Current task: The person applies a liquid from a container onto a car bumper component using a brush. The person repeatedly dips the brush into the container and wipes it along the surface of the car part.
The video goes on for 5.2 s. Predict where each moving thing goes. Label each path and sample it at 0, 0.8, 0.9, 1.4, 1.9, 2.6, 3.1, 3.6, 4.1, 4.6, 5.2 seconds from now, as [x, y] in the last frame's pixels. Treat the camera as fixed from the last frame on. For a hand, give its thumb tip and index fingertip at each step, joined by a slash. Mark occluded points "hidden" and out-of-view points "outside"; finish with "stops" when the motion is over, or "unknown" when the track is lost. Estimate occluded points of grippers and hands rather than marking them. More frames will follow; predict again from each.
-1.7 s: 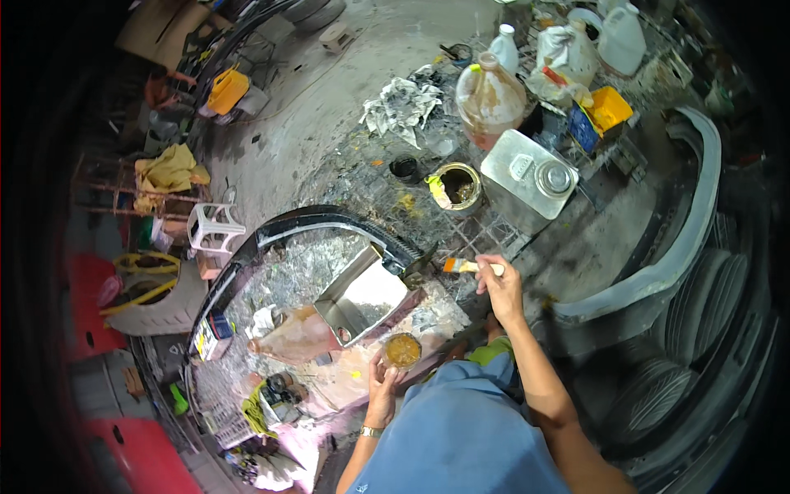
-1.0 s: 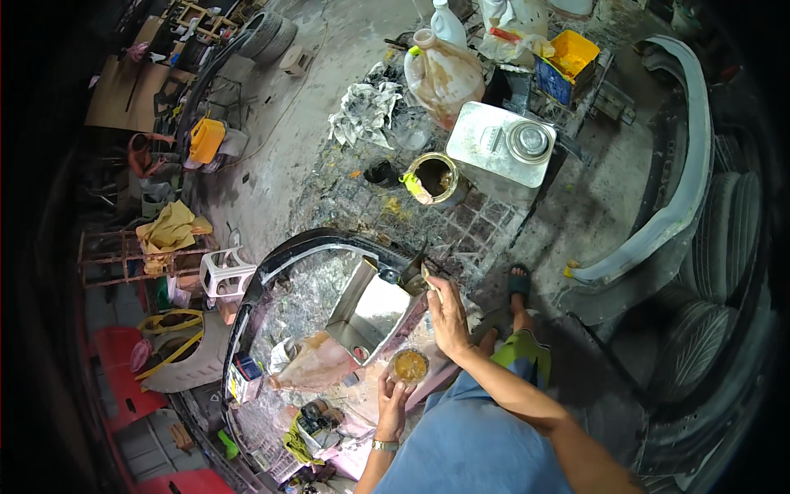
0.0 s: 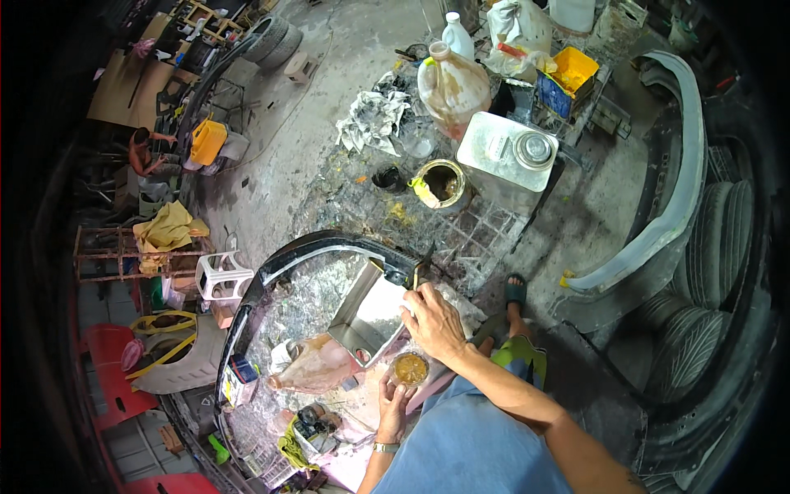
clear plastic cup of amber resin: [409, 369] [411, 369] [412, 368] [433, 342] [446, 323] [457, 346] [462, 345] [465, 340] [463, 344] [461, 360] [441, 374]
wooden paintbrush with orange bristles: [415, 284] [414, 282] [412, 283] [460, 344] [456, 316] [450, 260] [447, 265] [443, 255] [443, 264] [442, 255] [427, 271]
left hand: [402, 382]/[392, 366] [404, 382]/[393, 367] [404, 382]/[393, 367] [428, 361]/[406, 338] [447, 340]/[415, 328] [461, 361]/[441, 366] [465, 361]/[444, 365] [470, 355]/[447, 360] [467, 358]/[444, 363] [460, 371]/[438, 368] [433, 383]/[421, 377]
right hand: [404, 308]/[410, 297] [396, 307]/[408, 294] [396, 309]/[407, 295] [487, 346]/[477, 335] [464, 307]/[459, 305] [457, 255]/[448, 250] [457, 261]/[449, 257] [445, 252]/[437, 248] [450, 258]/[442, 254] [454, 257]/[446, 251] [438, 283]/[422, 272]

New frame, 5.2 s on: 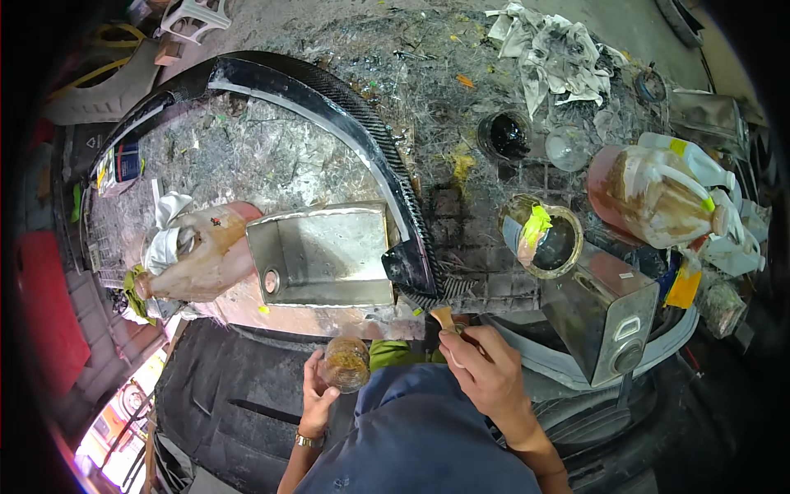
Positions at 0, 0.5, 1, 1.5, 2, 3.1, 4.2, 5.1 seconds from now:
clear plastic cup of amber resin: [346, 364] [344, 363] [343, 363] [345, 363] [339, 361] [358, 315] stops
wooden paintbrush with orange bristles: [449, 329] [455, 330] [461, 332] [463, 333] [458, 337] [434, 362] [358, 332] [358, 332]
left hand: [339, 386]/[320, 346] [337, 386]/[318, 345] [337, 385]/[319, 344] [338, 386]/[320, 345] [331, 386]/[315, 340] [329, 313]/[334, 290] unknown
right hand: [446, 349]/[448, 335] [450, 352]/[450, 334] [461, 349]/[464, 331] [463, 351]/[467, 335] [466, 352]/[473, 341] [444, 388]/[449, 375] [204, 447]/[210, 438] [286, 480]/[270, 493]

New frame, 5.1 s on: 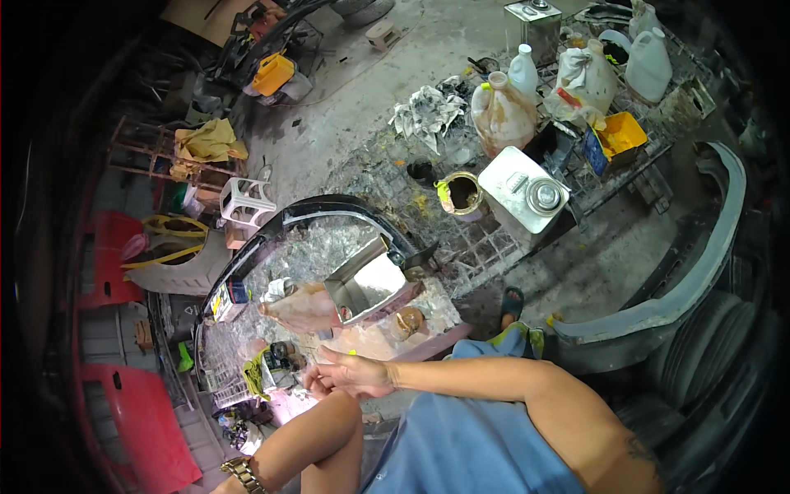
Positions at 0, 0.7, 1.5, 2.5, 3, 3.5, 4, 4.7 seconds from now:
clear plastic cup of amber resin: [409, 322] [409, 322] [412, 317] [371, 345] stops
wooden paintbrush with orange bristles: [405, 322] [404, 318] [446, 321] [423, 278] [421, 282] [418, 281] stops
right hand: [320, 346]/[313, 389] [402, 317]/[406, 307] [463, 320]/[461, 318] [423, 295]/[429, 287] [422, 301]/[428, 291] [421, 300]/[428, 292] [416, 296]/[424, 289] [417, 295]/[424, 287]

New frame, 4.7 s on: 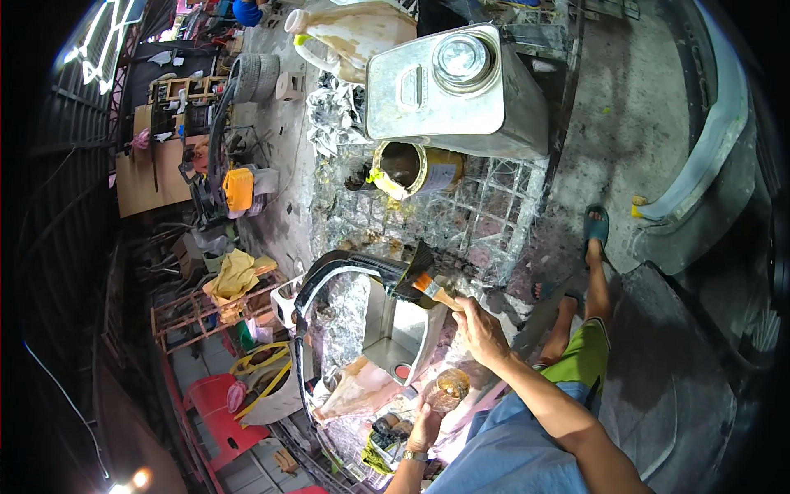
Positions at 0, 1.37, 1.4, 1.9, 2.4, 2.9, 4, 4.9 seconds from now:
wooden paintbrush with orange bristles: [442, 295] [455, 298] [458, 298] [433, 315] [419, 326] [413, 320] [420, 314] [421, 313]
right hand: [457, 314]/[459, 299] [471, 317]/[472, 306] [473, 318]/[473, 308] [433, 325]/[435, 329] [421, 343]/[424, 348] [406, 327]/[411, 332] [406, 337]/[415, 335] [415, 318]/[421, 323]

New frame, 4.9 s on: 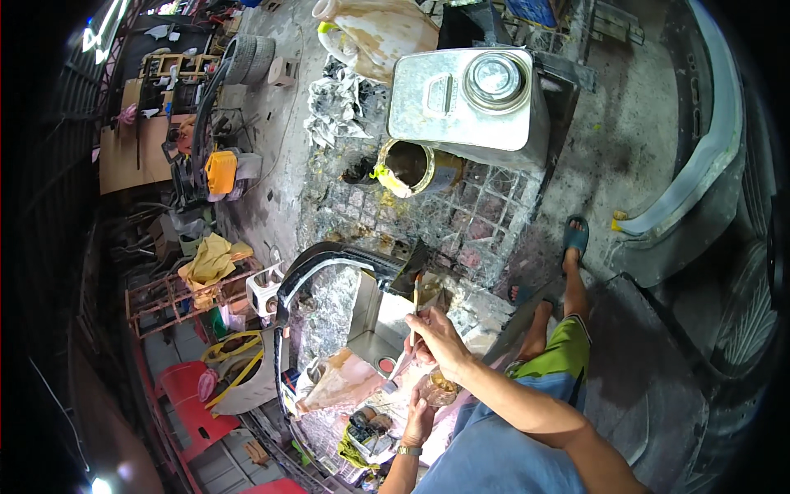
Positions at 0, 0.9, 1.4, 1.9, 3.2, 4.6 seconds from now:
clear plastic cup of amber resin: [441, 387] [438, 397] [428, 428] [435, 431] [434, 423] [443, 426]
wooden paintbrush with orange bristles: [415, 309] [487, 289] [467, 272] [453, 274] [453, 269] [451, 267]
left hand: [424, 398]/[426, 374] [421, 410]/[425, 389] [410, 446]/[428, 429] [414, 447]/[438, 432] [413, 440]/[435, 424] [423, 443]/[445, 428]
right hand: [410, 313]/[414, 318] [500, 318]/[504, 301] [489, 273]/[475, 259] [462, 293]/[446, 272] [464, 257]/[459, 261] [466, 275]/[463, 251]

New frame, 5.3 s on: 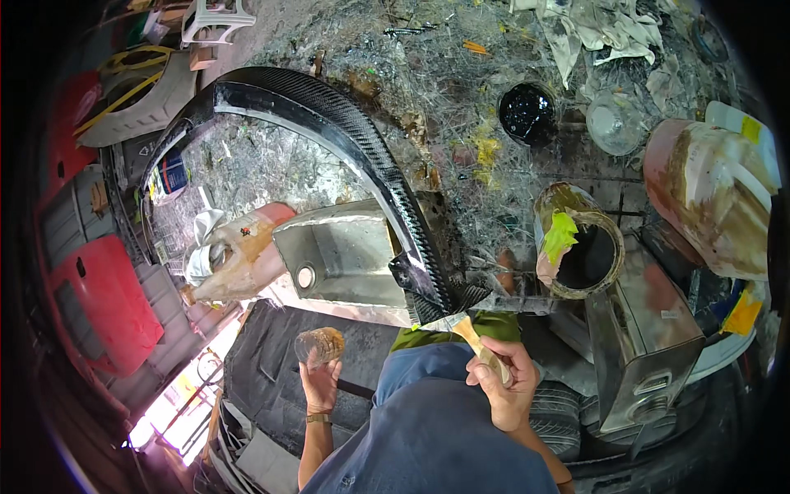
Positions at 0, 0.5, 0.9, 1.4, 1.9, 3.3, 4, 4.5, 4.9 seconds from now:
clear plastic cup of amber resin: [320, 347] [331, 343] [333, 341] [304, 328] [304, 327] [329, 342] [292, 338] [263, 353] [242, 343]
wooden paintbrush with orange bristles: [478, 346] [483, 386] [385, 388] [246, 361] [243, 356] [452, 186] hidden hidden hidden
left hand: [299, 359]/[316, 343] [312, 358]/[327, 341] [319, 354]/[330, 340] [294, 341]/[306, 328] [291, 339]/[303, 325] [319, 348]/[319, 337] [286, 353]/[292, 339] [262, 363]/[266, 357] [242, 354]/[247, 347]
right hand: [474, 367]/[483, 337] [495, 419]/[502, 393] [401, 414]/[396, 392] [253, 372]/[251, 356] [249, 362]/[246, 349] [427, 203]/[459, 189] [477, 372]/[508, 352] [338, 323]/[346, 316] [270, 294]/[274, 289]

